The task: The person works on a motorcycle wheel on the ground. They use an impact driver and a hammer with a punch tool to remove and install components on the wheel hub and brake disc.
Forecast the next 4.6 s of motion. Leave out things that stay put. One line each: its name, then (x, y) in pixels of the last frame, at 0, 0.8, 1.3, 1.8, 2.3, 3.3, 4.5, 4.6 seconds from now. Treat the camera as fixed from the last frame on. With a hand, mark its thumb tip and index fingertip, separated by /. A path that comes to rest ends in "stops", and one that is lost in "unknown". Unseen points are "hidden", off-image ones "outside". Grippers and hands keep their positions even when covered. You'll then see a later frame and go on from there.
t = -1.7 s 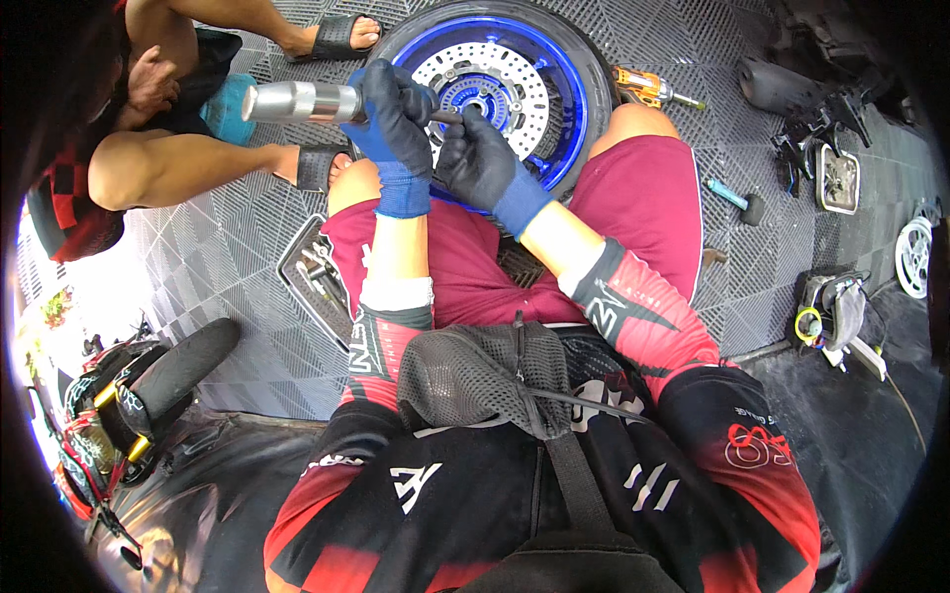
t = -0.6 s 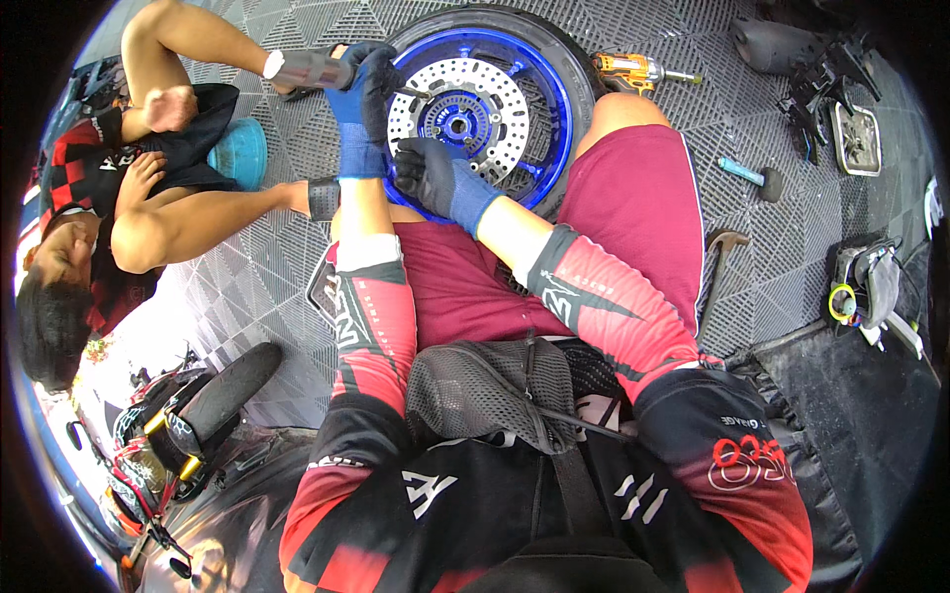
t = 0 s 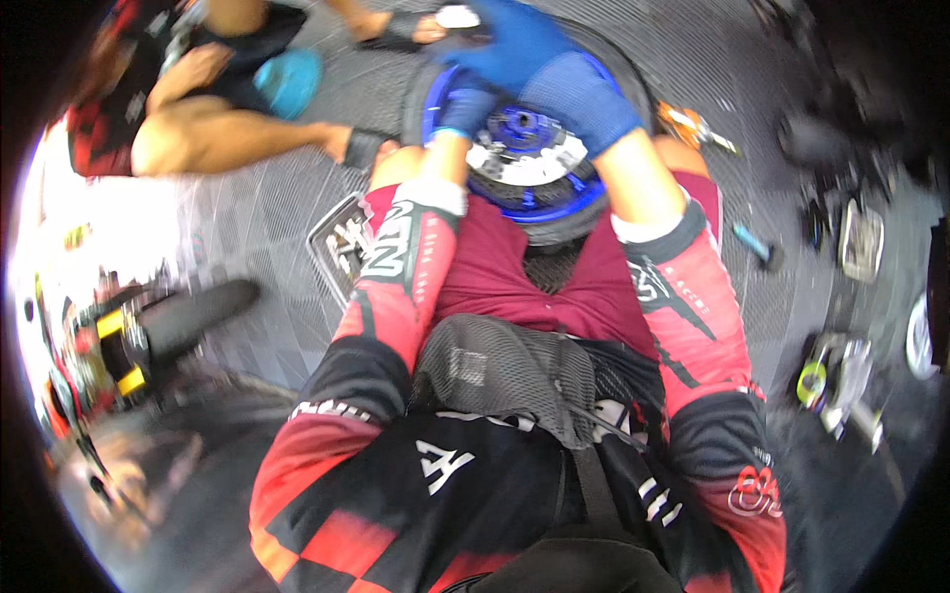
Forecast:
silver manual impact driver: (466, 24) (597, 174) (403, 313) (424, 342) stops
long dark extension bit (punch): (488, 130) (475, 210) (383, 370) (396, 377) stops
orange cordless impact wrench: (681, 125) (681, 125) (681, 125) (681, 125) (681, 125) (681, 125) (722, 226) (724, 228)
long socket with yellow band: (721, 142) (721, 142) (721, 142) (721, 142) (721, 142) (721, 142) (747, 216) (748, 219)
left hand: (514, 62)/(519, 42) (463, 220)/(454, 195) (420, 348)/(415, 347) (406, 343)/(397, 343) (388, 275)/(382, 273) (496, 82)/(490, 65) (519, 98)/(509, 97) (519, 97)/(512, 94)
right hand: (455, 36)/outside (637, 155)/(622, 154) (381, 332)/(381, 315) (400, 354)/(392, 342) (528, 291)/(505, 272) (689, 211)/(695, 217) (664, 219)/(704, 212) (668, 222)/(704, 214)

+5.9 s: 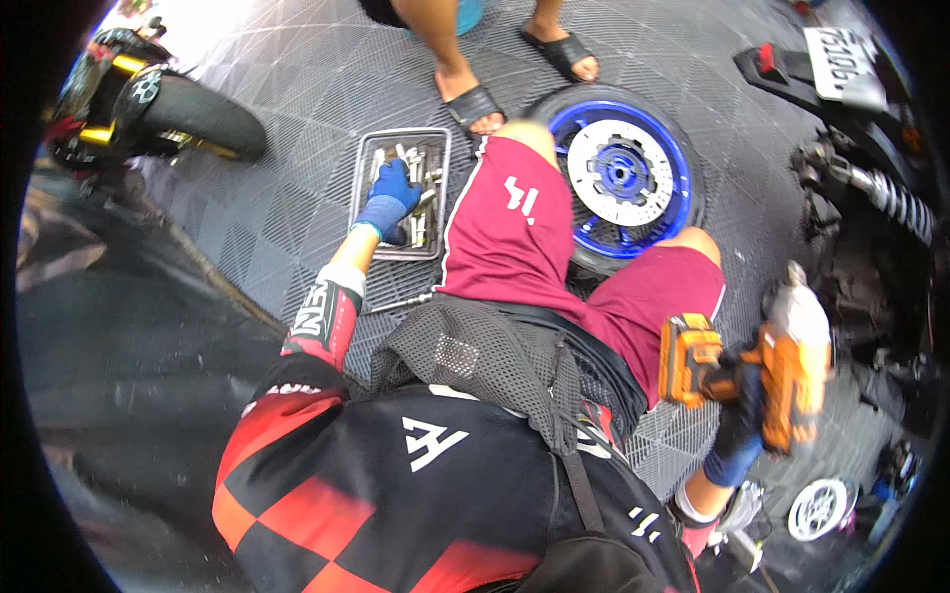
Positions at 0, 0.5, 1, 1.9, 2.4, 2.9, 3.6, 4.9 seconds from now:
orange cordless impact wrench: (784, 371) (732, 365) (723, 358) (693, 119) (660, 117) (662, 123) (667, 121) (672, 118)
short socket bit: hidden (619, 218) (639, 286) (648, 119) (637, 123) (625, 127) (630, 128) (634, 127)
left hand: (417, 181)/(402, 166) (602, 236)/(638, 194) (592, 282)/(662, 273) (651, 139)/(662, 136) (630, 141)/(643, 137) (628, 130)/(638, 127) (632, 136)/(643, 131) (636, 143)/(651, 136)
right hand: (747, 378)/(747, 360) (686, 377)/(713, 346) (724, 371)/(728, 300) (678, 131)/(675, 131) (658, 135)/(660, 135) (642, 140)/(647, 141) (646, 135)/(650, 142) (657, 134)/(658, 140)

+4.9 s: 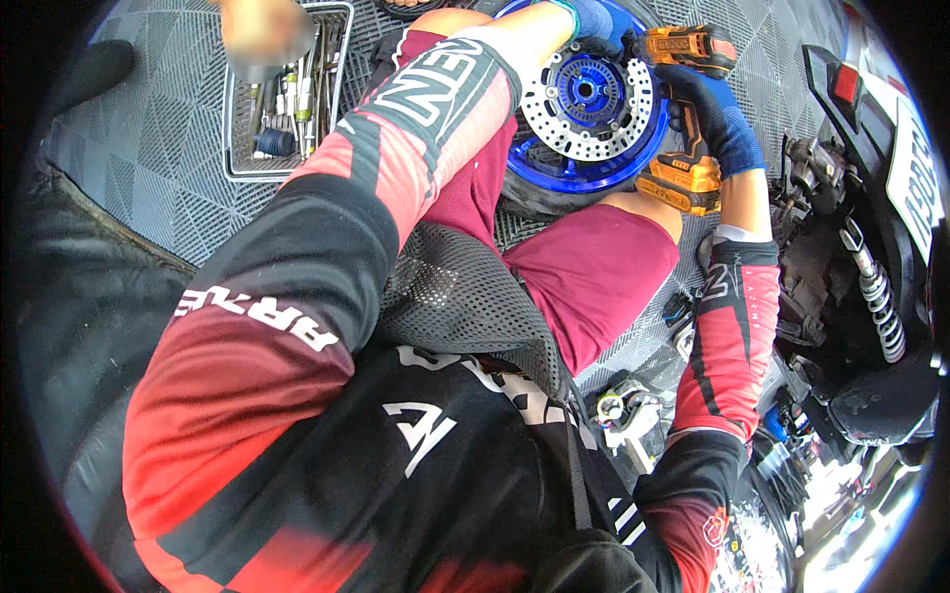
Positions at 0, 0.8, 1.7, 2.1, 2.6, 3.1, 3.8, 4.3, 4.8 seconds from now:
silver manual impact driver: hidden hidden (337, 213) (340, 209) (311, 207) (313, 89) (521, 75) (231, 49) (266, 123)
long dark extension bit (punch): (269, 249) (269, 249) (269, 249) (264, 240) (247, 251) (199, 282) (501, 317) (479, 360) (661, 157)
orange cordless impact wrench: (687, 56) (752, 238) (663, 305) hidden hidden hidden hidden hidden hidden
short socket bit: (629, 46) (716, 130) hidden hidden hidden hidden hidden hidden hidden
left hand: (621, 60)/(643, 56) (693, 144)/(703, 123) (303, 135)/(302, 124) (337, 221)/(328, 200) (314, 222)/(312, 202) (299, 59)/(333, 83) (535, 92)/(551, 110) (266, 31)/(289, 31) (360, 52)/(346, 43)
right hand: (661, 70)/(655, 73) (756, 202)/(725, 181) (673, 266)/(677, 255) (624, 292)/(626, 285) (602, 296)/(605, 290) (661, 268)/(667, 262) (541, 160)/(505, 177) (478, 218)/(468, 217) (688, 99)/(682, 110)

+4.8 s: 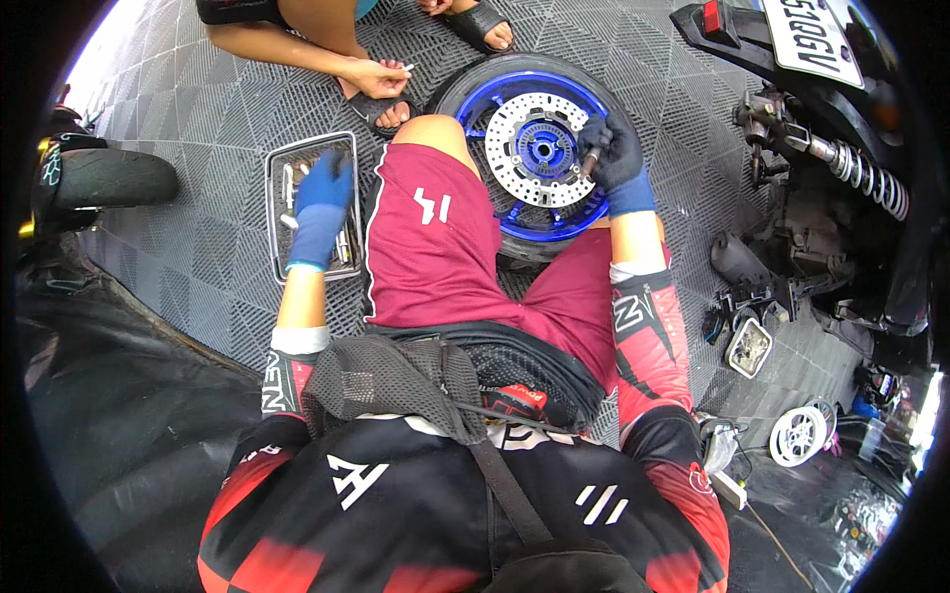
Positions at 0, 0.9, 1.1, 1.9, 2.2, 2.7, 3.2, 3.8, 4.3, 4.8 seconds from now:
long dark extension bit (punch): (589, 160) (563, 91) (551, 74) (549, 73) (552, 85) (577, 94) (557, 82) (583, 92) (563, 80) (560, 80)
claw hammer: hidden hidden hidden hidden (601, 371) (609, 390) (662, 326) (624, 99) (617, 112) (611, 107)
left hand: (357, 168)/(344, 164) (540, 107)/(539, 100) (524, 104)/(525, 98) (556, 80)/(561, 64) (558, 86)/(570, 79) (555, 79)/(554, 76) (560, 89)/(555, 96) (584, 103)/(584, 90) (561, 89)/(565, 85) (565, 98)/(565, 92)
right hand: (610, 114)/(608, 125) (557, 67)/(558, 59) (549, 73)/(549, 66) (630, 152)/(634, 129) (625, 348)/(628, 353) (606, 365)/(609, 368) (650, 330)/(652, 333) (617, 104)/(634, 118) (604, 101)/(619, 104) (627, 84)/(633, 94)

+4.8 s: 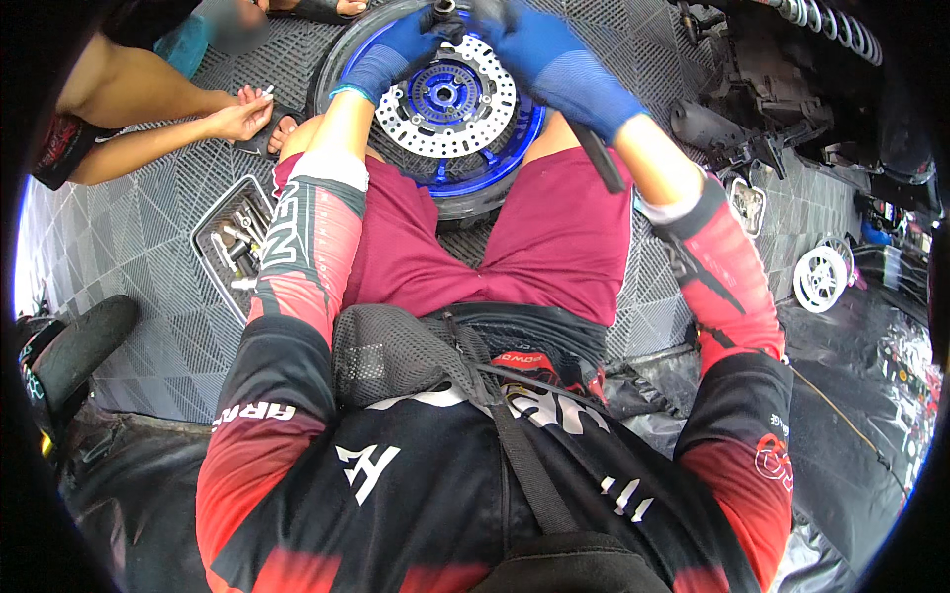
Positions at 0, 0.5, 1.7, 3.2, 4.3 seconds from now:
long dark extension bit (punch): (447, 21) (455, 28) (451, 23) (478, 18) (460, 20)
claw hammer: (505, 30) (489, 26) (642, 27) (571, 31) (629, 86)
right hand: outside/(526, 6) (479, 26)/(497, 24) outside outside outside

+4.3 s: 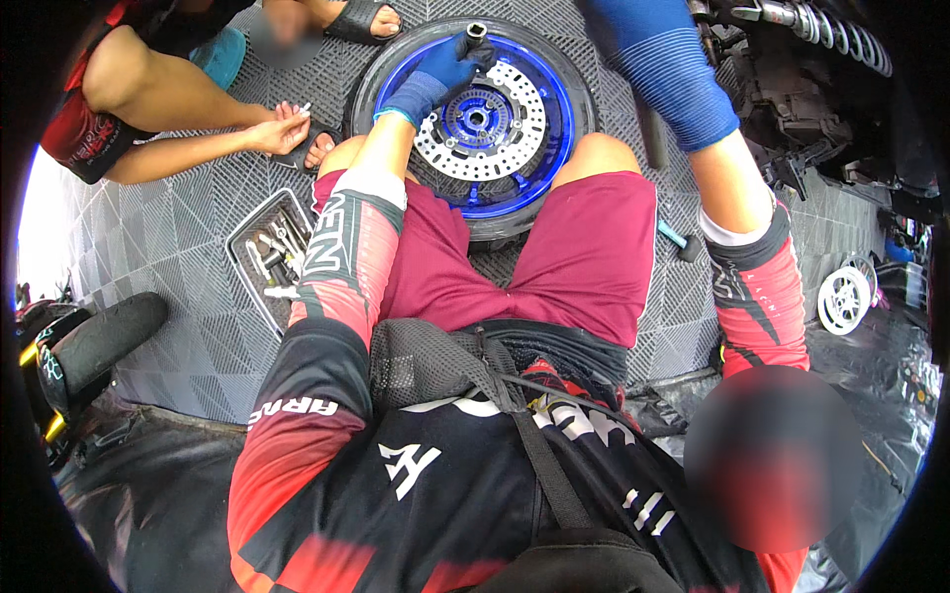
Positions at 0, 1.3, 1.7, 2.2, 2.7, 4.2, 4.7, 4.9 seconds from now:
silver manual impact driver: (281, 292) (281, 292) (281, 292) (281, 292) (281, 292) outside outside outside
long dark extension bit (punch): (477, 44) (463, 62) (463, 62) (463, 62) (463, 62) (482, 54) (464, 52) (477, 59)
claw hammer: (644, 111) (640, 278) hidden hidden hidden (652, 289) stops
left hand: (490, 56)/(490, 49) (320, 115)/(322, 94) (290, 295)/(289, 287) (402, 272)/(400, 254) (366, 277)/(360, 266) outside outside outside
right hand: outside (637, 291)/(644, 290) (662, 293)/(665, 297) (664, 262)/(669, 264) (653, 289)/(657, 289) (600, 283)/(601, 280) (590, 283)/(602, 281) (590, 284)/(606, 283)

